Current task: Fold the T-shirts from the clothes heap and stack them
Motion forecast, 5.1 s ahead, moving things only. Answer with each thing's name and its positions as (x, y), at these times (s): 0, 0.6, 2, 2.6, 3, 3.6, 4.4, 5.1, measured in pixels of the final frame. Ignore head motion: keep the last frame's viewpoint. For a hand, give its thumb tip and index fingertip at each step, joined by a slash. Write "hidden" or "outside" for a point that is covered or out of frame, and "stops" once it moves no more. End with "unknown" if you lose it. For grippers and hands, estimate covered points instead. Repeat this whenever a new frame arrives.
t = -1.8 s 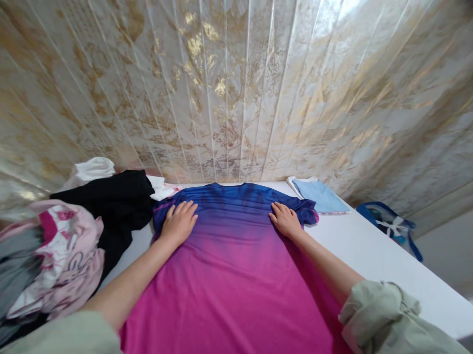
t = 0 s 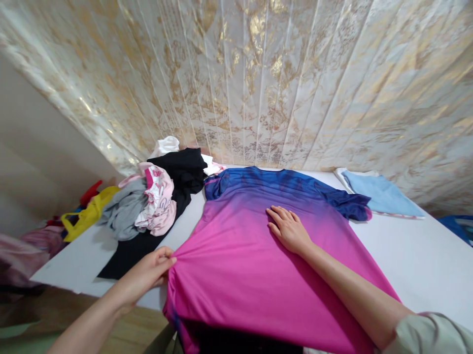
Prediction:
blue-to-pink gradient T-shirt: (255, 241) (254, 245) (268, 227) (262, 223) (260, 224) (261, 224) (264, 219) (258, 220)
left hand: (182, 260)/(176, 264) (191, 233)/(193, 230) (217, 226)/(215, 226) (250, 208)/(249, 198) stops

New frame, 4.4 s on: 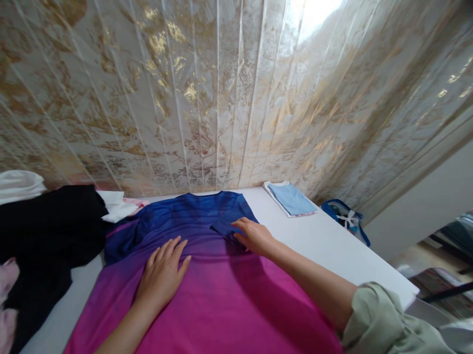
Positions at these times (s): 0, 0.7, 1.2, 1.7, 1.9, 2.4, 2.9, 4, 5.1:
left hand: (186, 257)/(186, 242) (186, 256)/(186, 242) (186, 256)/(186, 242) (186, 256)/(186, 242) (186, 255)/(186, 242) (186, 256)/(186, 242) (185, 256)/(186, 242) (186, 255)/(185, 241) (231, 249)/(229, 236)
right hand: (235, 236)/(230, 224) (241, 202)/(243, 201) (249, 195)/(251, 197) (254, 199)/(253, 195) (261, 234)/(255, 225) (266, 242)/(257, 224) (242, 204)/(238, 203) (288, 240)/(283, 235) (279, 222)/(279, 220)

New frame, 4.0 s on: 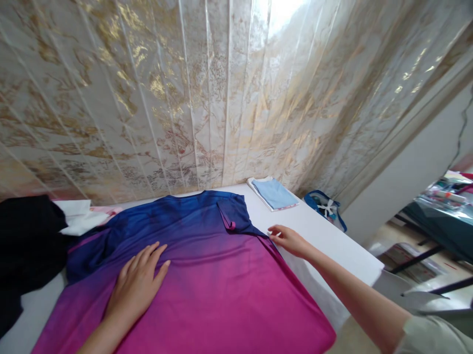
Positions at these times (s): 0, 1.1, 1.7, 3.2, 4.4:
blue-to-pink gradient T-shirt: (188, 265) (191, 267) (201, 254) (202, 260) (186, 277)
left hand: (164, 261)/(164, 246) (214, 249)/(212, 236) (229, 203)/(230, 202) (238, 207)/(241, 207) (84, 258)/(66, 259)
right hand: (271, 234)/(267, 230) (263, 217)/(262, 215) (255, 217)/(251, 214) (254, 235)/(247, 232) (191, 230)/(193, 223)

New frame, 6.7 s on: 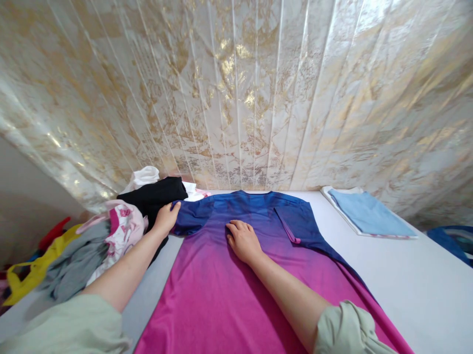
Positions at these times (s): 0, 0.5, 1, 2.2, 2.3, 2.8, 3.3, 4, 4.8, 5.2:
left hand: (179, 203)/(180, 206) (182, 195)/(184, 199) (196, 237)/(194, 246) (199, 262)/(203, 247) (198, 262)/(202, 246) (199, 256)/(200, 238) (196, 255)/(199, 239) (197, 234)/(203, 230) (215, 199)/(216, 196) (224, 232)/(225, 219)
right hand: (229, 235)/(225, 226) (229, 235)/(226, 225) (236, 224)/(233, 217) (220, 196)/(220, 198) (218, 197)/(218, 198) (204, 225)/(208, 211) (233, 219)/(236, 216) (230, 216)/(232, 200) (233, 219)/(230, 221) (234, 216)/(233, 217)

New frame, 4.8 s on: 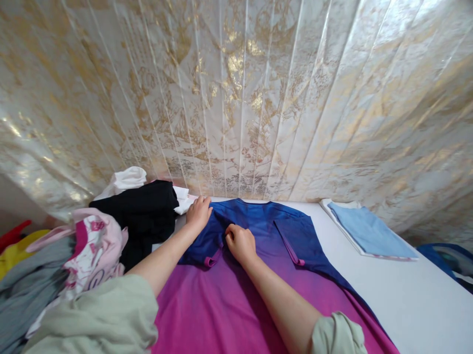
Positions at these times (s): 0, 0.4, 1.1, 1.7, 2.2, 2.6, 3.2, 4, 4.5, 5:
blue-to-pink gradient T-shirt: (250, 273) (249, 280) (251, 284) (252, 281) (252, 279) (253, 279) (248, 282) (252, 285) (249, 284) (252, 287)
left hand: (211, 209)/(212, 205) (219, 248)/(220, 232) (220, 249)/(220, 231) (223, 224)/(216, 213) (231, 227)/(227, 215) (246, 239)/(243, 226) (245, 238)/(241, 227) (244, 242)/(243, 231) (223, 230)/(216, 217) (222, 229)/(217, 216)
right hand: (230, 234)/(226, 236) (231, 231)/(229, 231) (314, 265)/(306, 264) (290, 227)/(299, 219) (288, 241)/(291, 234) (307, 254)/(303, 253) (292, 223)/(299, 214) (250, 240)/(248, 228) (253, 238)/(253, 225) (305, 252)/(303, 237)

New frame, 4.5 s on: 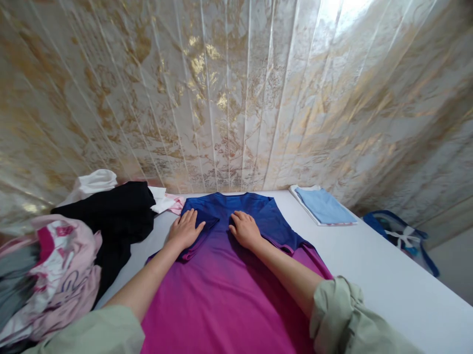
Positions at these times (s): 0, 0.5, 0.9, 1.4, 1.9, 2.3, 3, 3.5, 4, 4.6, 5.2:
blue-to-pink gradient T-shirt: (229, 265) (231, 267) (231, 265) (233, 266) (231, 271) (235, 267) (236, 264) (236, 262) (237, 261) (233, 276) (234, 264)
left hand: (203, 222)/(195, 212) (202, 221)/(196, 211) (189, 225)/(190, 219) (192, 230)/(192, 222) (192, 230)/(190, 221) (257, 229)/(258, 227) (259, 223)/(258, 224) (254, 220)/(254, 219) (301, 254)/(295, 251) (211, 230)/(211, 221) (190, 211)/(187, 212)
right hand: (230, 225)/(230, 214) (274, 230)/(273, 219) (307, 239)/(305, 235) (313, 239)/(308, 236) (314, 242)/(309, 238) (313, 244)/(305, 239) (315, 245)/(307, 241) (316, 244)/(308, 242) (318, 242)/(309, 241) (295, 242)/(293, 230) (277, 212)/(278, 211)

